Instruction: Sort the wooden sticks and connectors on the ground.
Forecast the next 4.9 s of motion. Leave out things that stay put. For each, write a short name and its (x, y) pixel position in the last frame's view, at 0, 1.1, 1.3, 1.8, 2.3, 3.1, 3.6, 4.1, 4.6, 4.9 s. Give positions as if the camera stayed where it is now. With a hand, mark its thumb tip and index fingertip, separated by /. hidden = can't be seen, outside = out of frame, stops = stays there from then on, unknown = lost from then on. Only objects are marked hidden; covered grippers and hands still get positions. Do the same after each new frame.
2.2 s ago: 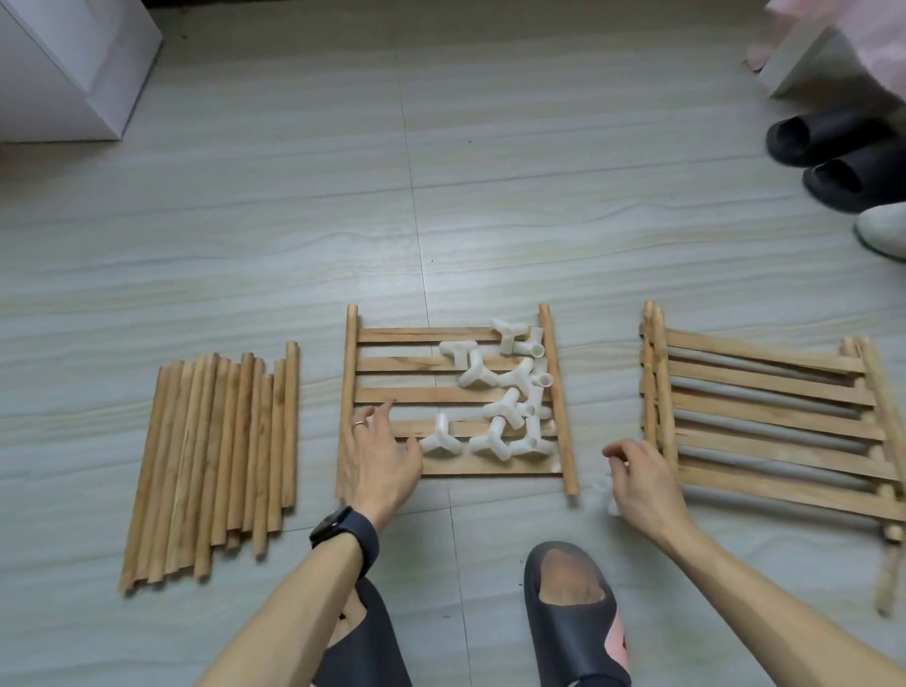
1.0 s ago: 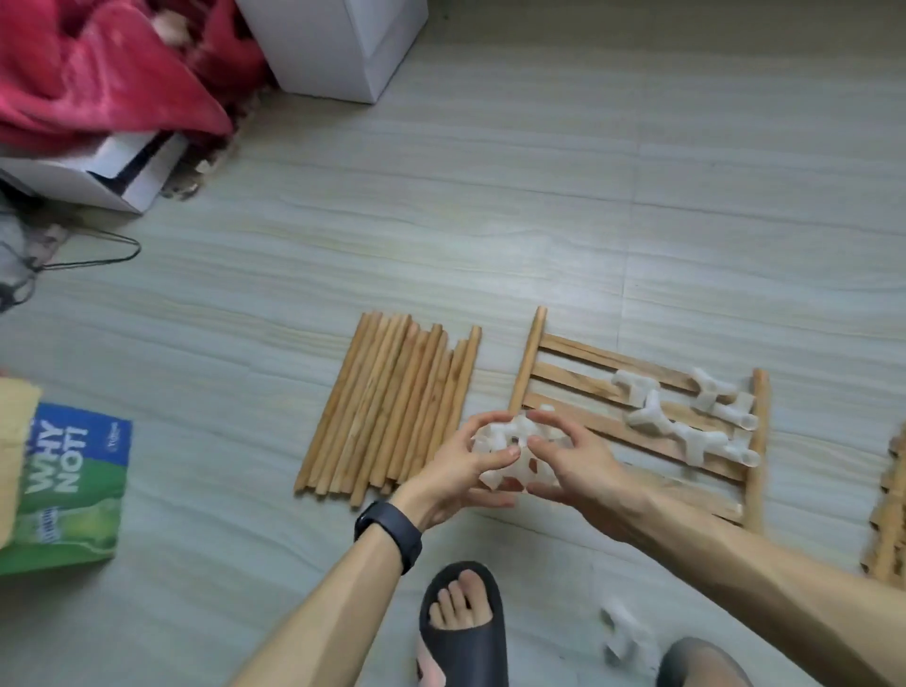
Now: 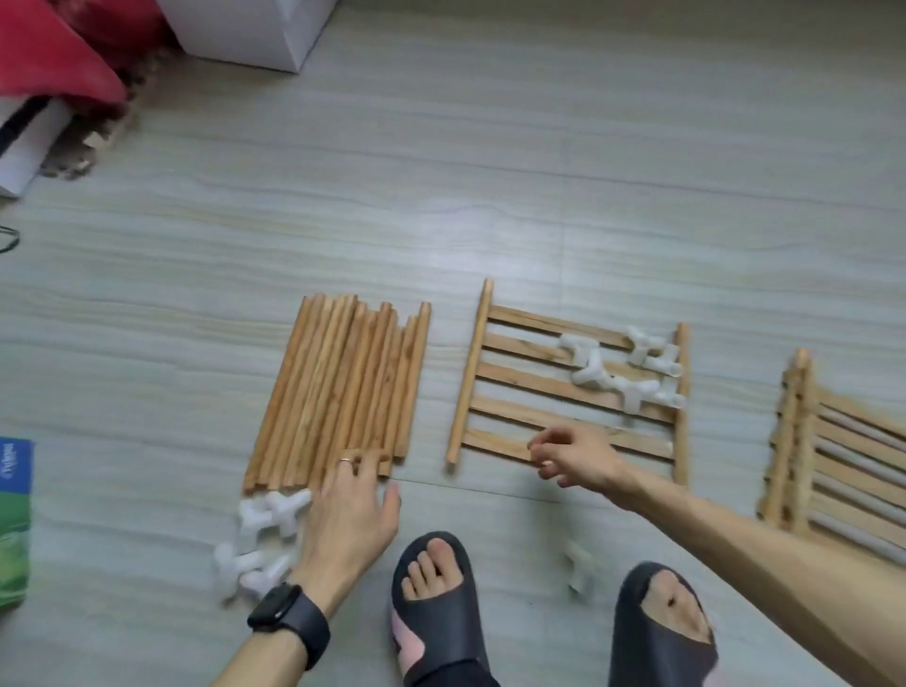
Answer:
white plastic connector: (579, 348) (591, 356) (592, 361) (399, 401) (205, 514) (204, 537) hidden hidden hidden hidden
white plastic connector: (634, 392) (647, 401) (644, 390) (492, 416) (334, 530) (333, 548) hidden hidden hidden hidden
white plastic connector: (643, 344) (643, 344) (643, 344) (643, 344) (643, 344) (643, 344) (643, 344) (635, 339) (575, 374) (351, 421)
white plastic connector: (665, 363) (665, 363) (665, 363) (665, 363) (665, 363) (665, 363) (666, 362) (649, 356) (595, 382) (495, 418)
left hand: (391, 480)/(381, 458) (574, 383)/(610, 348) (588, 381)/(602, 360) (423, 408)/(404, 388) (233, 511)/(208, 501) (322, 452)/(295, 415) (581, 351)/(578, 307) (595, 403)/(605, 357) (587, 370)/(591, 362) (357, 418)/(349, 403)
right hand: (534, 451)/(532, 455) (624, 420)/(636, 407) (616, 404)/(628, 399) (470, 436)/(484, 422) (333, 557)/(347, 533) (394, 439)/(397, 410) (658, 373)/(686, 335) (627, 349)/(638, 341) (587, 382)/(588, 370) (494, 425)/(483, 405)

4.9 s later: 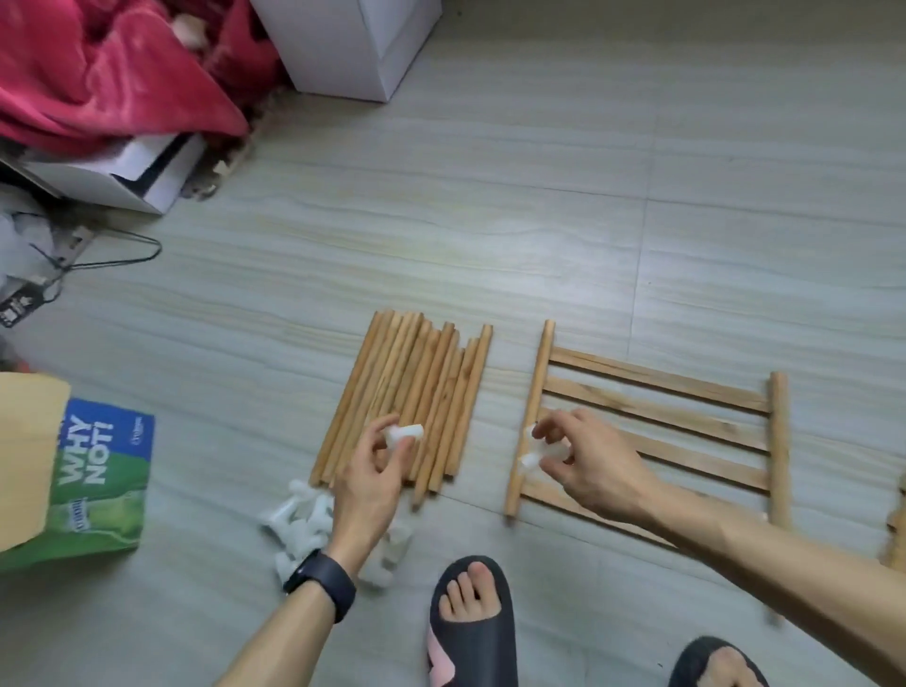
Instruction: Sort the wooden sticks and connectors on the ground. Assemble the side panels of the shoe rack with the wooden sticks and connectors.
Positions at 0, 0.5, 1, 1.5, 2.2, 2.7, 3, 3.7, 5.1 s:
slatted wooden shelf panel: (654, 450) (654, 450) (654, 450) (654, 450) (654, 450) (668, 469) (679, 506) (670, 501) (660, 496)
bunch of white plastic connectors: (314, 538) (314, 538) (324, 561) (320, 565) (327, 552) stops
white plastic connector: (402, 436) (272, 492) hidden hidden hidden hidden hidden hidden hidden
white plastic connector: (545, 450) (395, 522) hidden hidden hidden hidden hidden hidden hidden
white plastic connector: hidden hidden hidden hidden (490, 408) (680, 421) (636, 404) (597, 355) (570, 351)
left hand: (408, 435)/(402, 419) (271, 486)/(272, 474) (310, 507)/(292, 478) (301, 499)/(301, 499) (480, 381)/(488, 421) (555, 456)/(542, 425) (569, 458)/(548, 449) (570, 422)/(557, 393) (570, 423)/(558, 399)
right hand: (541, 458)/(533, 437) (401, 519)/(402, 516) (354, 569)/(357, 524) (357, 550)/(357, 541) (475, 412)/(485, 397) (658, 413)/(649, 414) (622, 405)/(618, 401) (590, 362)/(585, 351) (561, 363)/(568, 353)

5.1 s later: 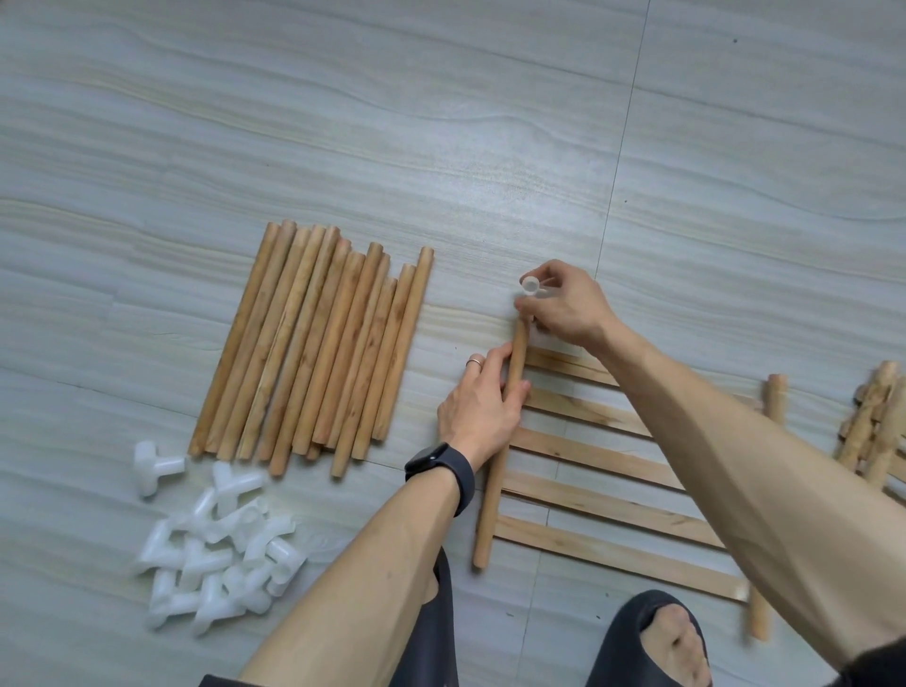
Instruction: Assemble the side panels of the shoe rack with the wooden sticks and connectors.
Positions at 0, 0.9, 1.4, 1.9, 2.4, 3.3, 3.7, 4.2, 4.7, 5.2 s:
slatted wooden shelf panel: (623, 465) (631, 476) (626, 441) (632, 466) (632, 466) (632, 466) (632, 466) (619, 462) (608, 457) (611, 460)
white plastic connector: (154, 467) (154, 467) (154, 467) (135, 458) (241, 346) (657, 421) (675, 432) (697, 393) (780, 336) (758, 351)
left hand: (525, 375)/(511, 345) (528, 386)/(517, 352) (494, 328)/(488, 303) (166, 458)/(155, 437) (224, 331)/(219, 317) (621, 381)/(613, 382) (643, 395)/(633, 396) (576, 397)/(555, 347) (546, 438)/(537, 367) (547, 438)/(538, 366)
right hand: (517, 301)/(525, 289) (534, 306)/(540, 297) (527, 400)/(550, 349) (494, 396)/(535, 349) (506, 416)/(535, 366) (632, 439)/(637, 401) (672, 394)/(634, 408) (685, 384)/(678, 374) (773, 329)/(767, 317) (765, 329)/(735, 330)

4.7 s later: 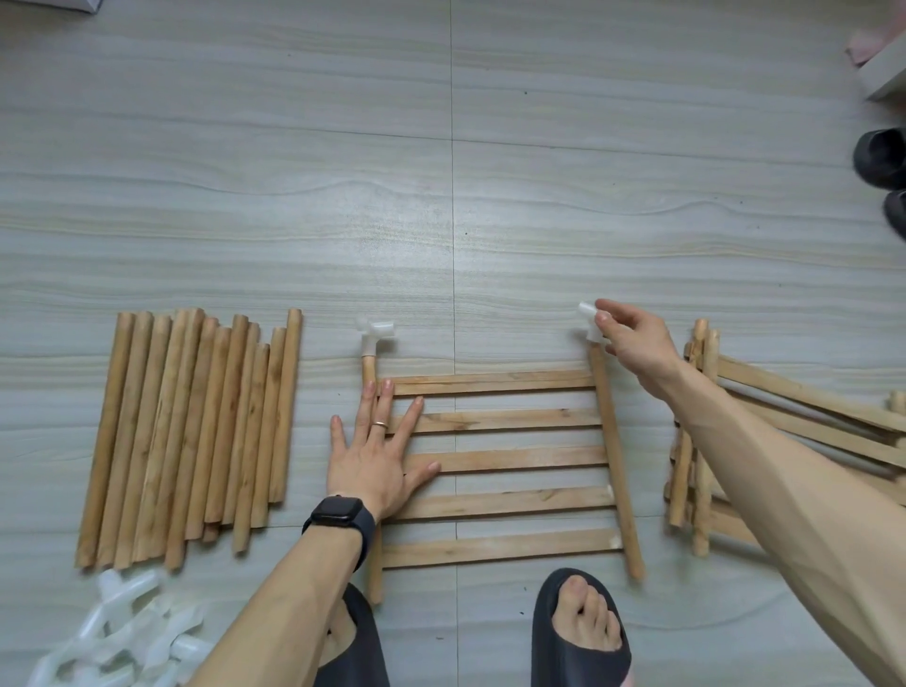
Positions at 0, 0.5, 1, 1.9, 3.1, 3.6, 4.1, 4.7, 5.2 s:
slatted wooden shelf panel: (493, 459) (493, 460) (496, 417) (498, 397) (486, 401) (486, 401) (486, 401) (489, 392) (507, 397)
white plastic connector: (593, 320) (582, 336) (561, 296) stops
white plastic connector: hidden hidden hidden (116, 594) (384, 505) (393, 516) (409, 504) (367, 527) (375, 507)
left hand: (437, 457)/(415, 393) (438, 456)/(413, 392) (443, 419)/(415, 359) (141, 573)/(109, 596) (387, 449)/(381, 503) (389, 455)/(377, 524) (412, 501)/(407, 508) (365, 516)/(368, 517) (369, 493)/(375, 487)
right hand: (598, 315)/(596, 305) (596, 315)/(578, 322) (563, 362)/(592, 345) (443, 475)/(424, 435) (394, 507)/(384, 467) (408, 522)/(411, 523) (420, 499)/(414, 508) (430, 464)/(439, 451) (442, 457)/(447, 452)

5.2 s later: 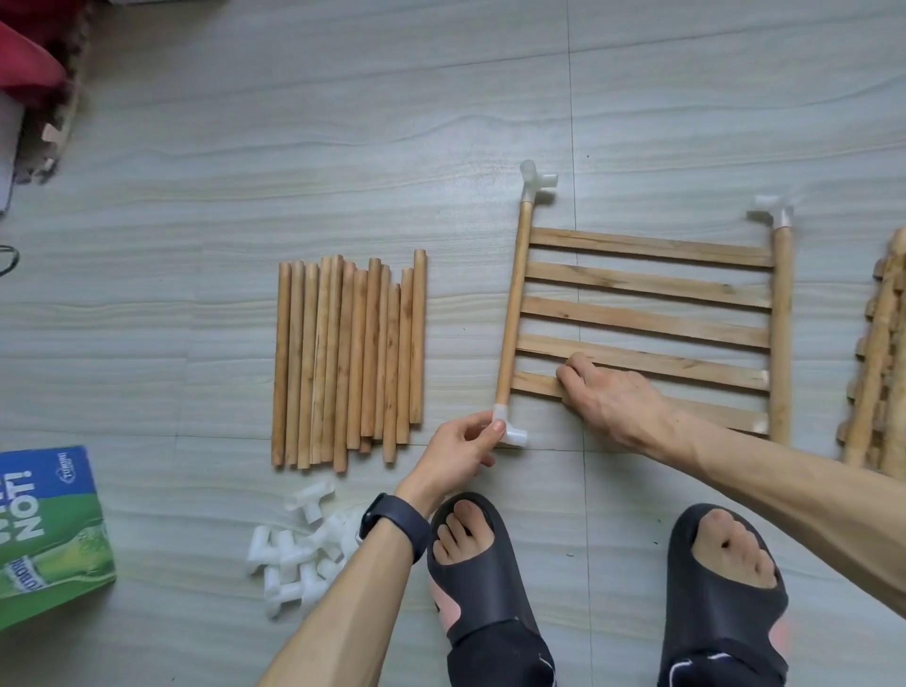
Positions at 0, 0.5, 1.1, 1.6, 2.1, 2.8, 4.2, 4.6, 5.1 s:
slatted wooden shelf panel: (644, 323) (636, 321) (629, 313) (633, 293) (632, 300) (632, 300) (615, 293) stops
white plastic connector: (507, 429) (517, 452) (525, 451) (517, 423) stops
white plastic connector: (310, 499) (310, 499) (310, 499) (335, 480) (360, 460) (698, 379) (778, 410) (773, 406) (768, 408)
left hand: (500, 417)/(505, 413) (519, 468)/(500, 367) (528, 460)/(526, 382) (325, 460)/(279, 443) (341, 439)/(348, 470) (669, 360)/(681, 380) (568, 380)/(596, 349) (558, 395)/(595, 346) (559, 395)/(596, 346)
right hand: (568, 388)/(572, 383) (579, 403)/(575, 393) (585, 402)/(572, 392) (597, 402)/(575, 367) (571, 415)/(575, 369) (714, 376)/(688, 381) (796, 407)/(785, 391) (792, 407)/(783, 399) (775, 400)/(778, 372)

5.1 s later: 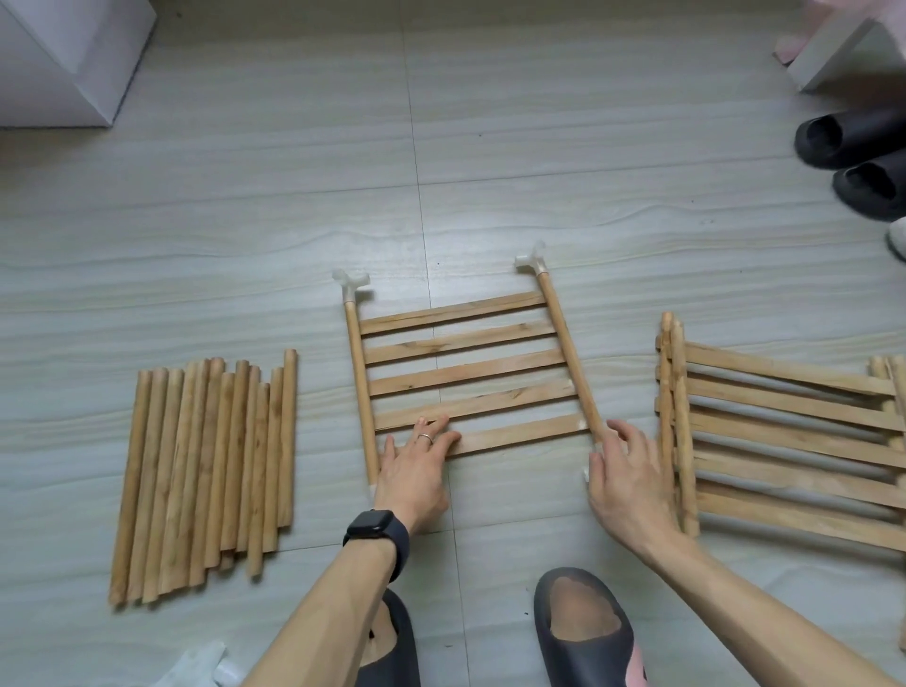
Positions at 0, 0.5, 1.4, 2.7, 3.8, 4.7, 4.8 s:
white plastic connector: (381, 511) (381, 511) (381, 511) (371, 507) (355, 494) stops
white plastic connector: (592, 465) (596, 480) (596, 480) (596, 480) (594, 488) (613, 498) (603, 500)
round wooden stick: hidden hidden (285, 395) (513, 485) (498, 487) (490, 497) (490, 495)
left hand: (425, 476)/(456, 425) (232, 459)/(201, 434) (245, 483)/(237, 459) (368, 501)/(369, 510) (464, 504)/(445, 495) stops
right hand: (596, 457)/(597, 432) (456, 489)/(456, 423) (419, 472)/(449, 427) (526, 463)/(519, 488) (587, 458)/(585, 469) (617, 468)/(608, 464) (609, 471)/(599, 474)

